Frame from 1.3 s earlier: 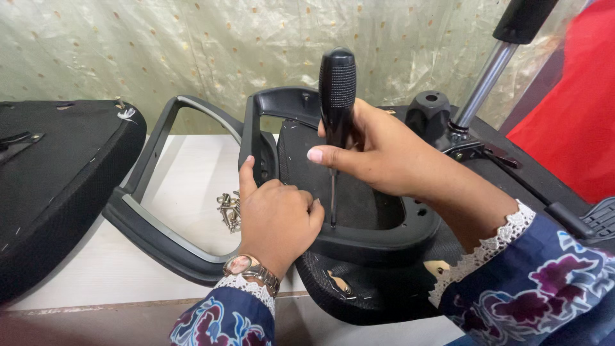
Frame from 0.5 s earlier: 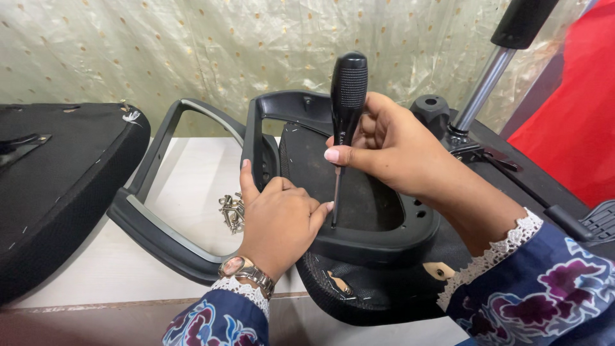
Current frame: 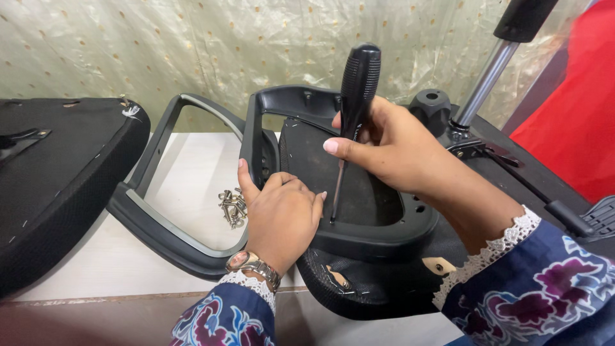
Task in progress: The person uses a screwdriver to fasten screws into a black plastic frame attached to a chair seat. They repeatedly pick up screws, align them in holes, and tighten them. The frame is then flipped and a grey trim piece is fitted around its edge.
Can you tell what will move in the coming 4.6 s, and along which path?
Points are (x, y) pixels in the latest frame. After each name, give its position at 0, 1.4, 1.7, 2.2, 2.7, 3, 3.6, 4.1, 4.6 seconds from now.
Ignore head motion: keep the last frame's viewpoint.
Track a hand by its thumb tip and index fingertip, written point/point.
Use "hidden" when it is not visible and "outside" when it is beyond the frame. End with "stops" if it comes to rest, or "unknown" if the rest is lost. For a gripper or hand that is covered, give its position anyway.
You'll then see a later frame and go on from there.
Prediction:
black-handled screwdriver: (352, 123) (335, 122) (327, 125) (325, 121) (337, 122) (347, 123) (353, 121) (334, 121) (335, 120)
right hand: (333, 149)/(339, 128) (314, 147)/(319, 133) (312, 157)/(312, 137) (310, 152)/(311, 127) (323, 154)/(318, 119) (319, 148)/(329, 125) (332, 153)/(338, 123) (325, 147)/(319, 118) (328, 143)/(317, 116)

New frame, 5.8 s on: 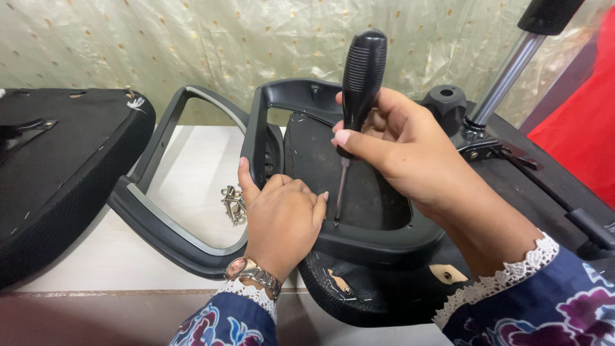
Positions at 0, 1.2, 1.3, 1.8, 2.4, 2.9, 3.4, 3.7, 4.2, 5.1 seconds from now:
black-handled screwdriver: (356, 114) (385, 105) (392, 103) (429, 123) (422, 130) (420, 124) (423, 127) (425, 127) (423, 129) (471, 109)
small dark screw: (336, 223) (337, 215) (338, 211) (327, 185) (327, 187) hidden hidden hidden hidden hidden
left hand: (324, 194)/(312, 212) (324, 195)/(312, 212) (325, 193)/(313, 212) (330, 200)/(318, 176) (327, 189)/(323, 189) (227, 148)/(221, 143) (234, 197)/(233, 194) (232, 206)/(224, 202) (236, 187)/(234, 190) (383, 219)/(363, 226)
right hand: (340, 137)/(338, 105) (368, 120)/(370, 81) (376, 118)/(380, 81) (409, 120)/(419, 116) (404, 125)/(412, 122) (399, 123)/(409, 122) (400, 127)/(411, 121) (401, 127)/(413, 121) (400, 129)/(412, 123) (465, 96)/(459, 102)

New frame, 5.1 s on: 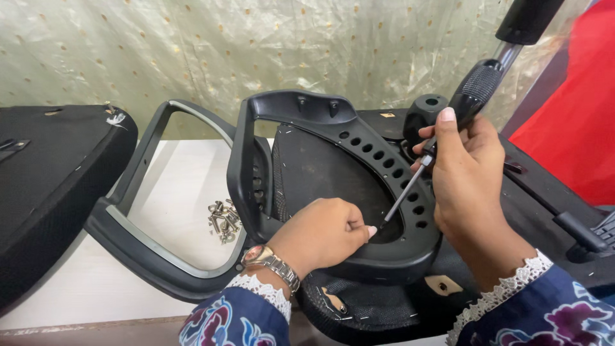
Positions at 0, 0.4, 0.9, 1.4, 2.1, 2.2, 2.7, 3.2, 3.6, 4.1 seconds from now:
black-handled screwdriver: (452, 123) (457, 111) (423, 114) (396, 120) (402, 126) (404, 124) (395, 128) stops
black plastic armrest frame: (334, 186) (325, 186) (322, 184) (321, 186) (317, 185) (317, 187) stops
left hand: (371, 233)/(352, 240) (390, 235)/(378, 248) (385, 230)/(358, 248) (379, 235)/(355, 248) (377, 237)/(352, 249) stops
right hand: (446, 111)/(440, 116) (451, 98)/(444, 105) (413, 112)/(410, 99) (381, 138)/(372, 116) (386, 149)/(376, 124) (384, 144)/(376, 128) (388, 154)/(372, 136) (388, 155)/(374, 135) (388, 150)/(373, 122) (390, 148)/(369, 120)

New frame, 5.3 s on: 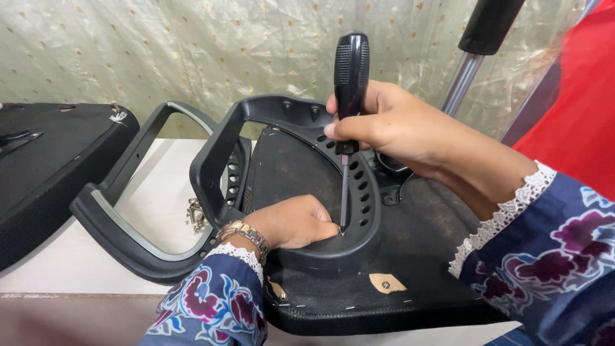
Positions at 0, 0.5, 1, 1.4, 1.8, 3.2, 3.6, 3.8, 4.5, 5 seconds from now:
black-handled screwdriver: (349, 117) (352, 117) (357, 119) (366, 115) (366, 116) (330, 119) (324, 118) (334, 118) (338, 119) (342, 115)
right hand: (327, 131)/(325, 115) (330, 130)/(332, 111) (348, 123)/(341, 108) (351, 120)/(349, 104) (350, 122)/(349, 105) (319, 126)/(313, 115) (310, 128)/(307, 113) (311, 131)/(311, 114) (321, 127)/(318, 113) (315, 134)/(317, 117)

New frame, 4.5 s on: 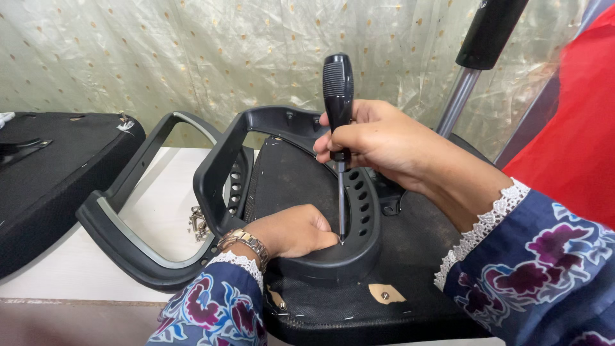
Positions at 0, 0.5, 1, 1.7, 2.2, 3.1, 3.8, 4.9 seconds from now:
black-handled screwdriver: (340, 132) (345, 128) (342, 129) (365, 122) (392, 116) (383, 152) (379, 169) (383, 165)
black plastic armrest frame: (288, 194) (288, 193) (290, 194) (289, 192) (288, 192) (301, 194) (301, 200) (301, 200)
small dark screw: (342, 242) (342, 242) (345, 243) (345, 239) (332, 206) hidden hidden hidden
left hand: (336, 241)/(316, 255) (336, 241)/(318, 253) (337, 242)/(318, 256) (339, 240)/(321, 251) (329, 218)/(335, 209) (264, 152)/(260, 145) (198, 217)/(195, 216) (218, 143)/(213, 149)
right hand: (324, 139)/(321, 125) (318, 146)/(320, 129) (319, 147)/(321, 130) (344, 127)/(344, 113) (369, 115)/(377, 108) (357, 155)/(370, 149) (357, 167)/(369, 163) (375, 159)/(376, 155)

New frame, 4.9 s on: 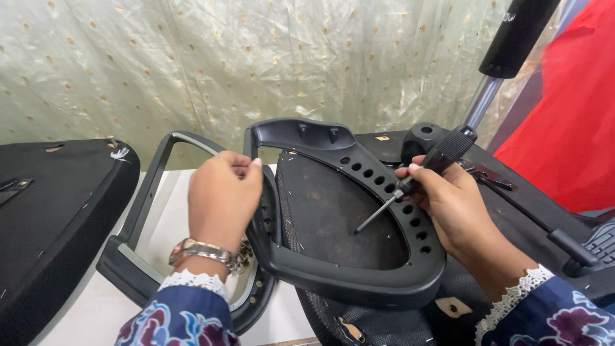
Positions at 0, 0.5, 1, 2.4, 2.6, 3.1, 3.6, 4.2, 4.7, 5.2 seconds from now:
black-handled screwdriver: (425, 171) (445, 128) (397, 123) (382, 127) (376, 132) (391, 122) (386, 124) stops
black plastic armrest frame: (342, 211) (335, 212) (333, 214) stops
left hand: (257, 161)/(248, 167) (392, 209)/(380, 220) (398, 207)/(391, 209) stops
right hand: (417, 166)/(415, 162) (430, 125)/(437, 123) (377, 132)/(399, 114) (368, 139)/(369, 133) (363, 151)/(374, 140) (374, 136)/(386, 124) (373, 138)/(384, 124) (367, 142)/(376, 127) (362, 142)/(370, 124) (363, 137)/(373, 123)

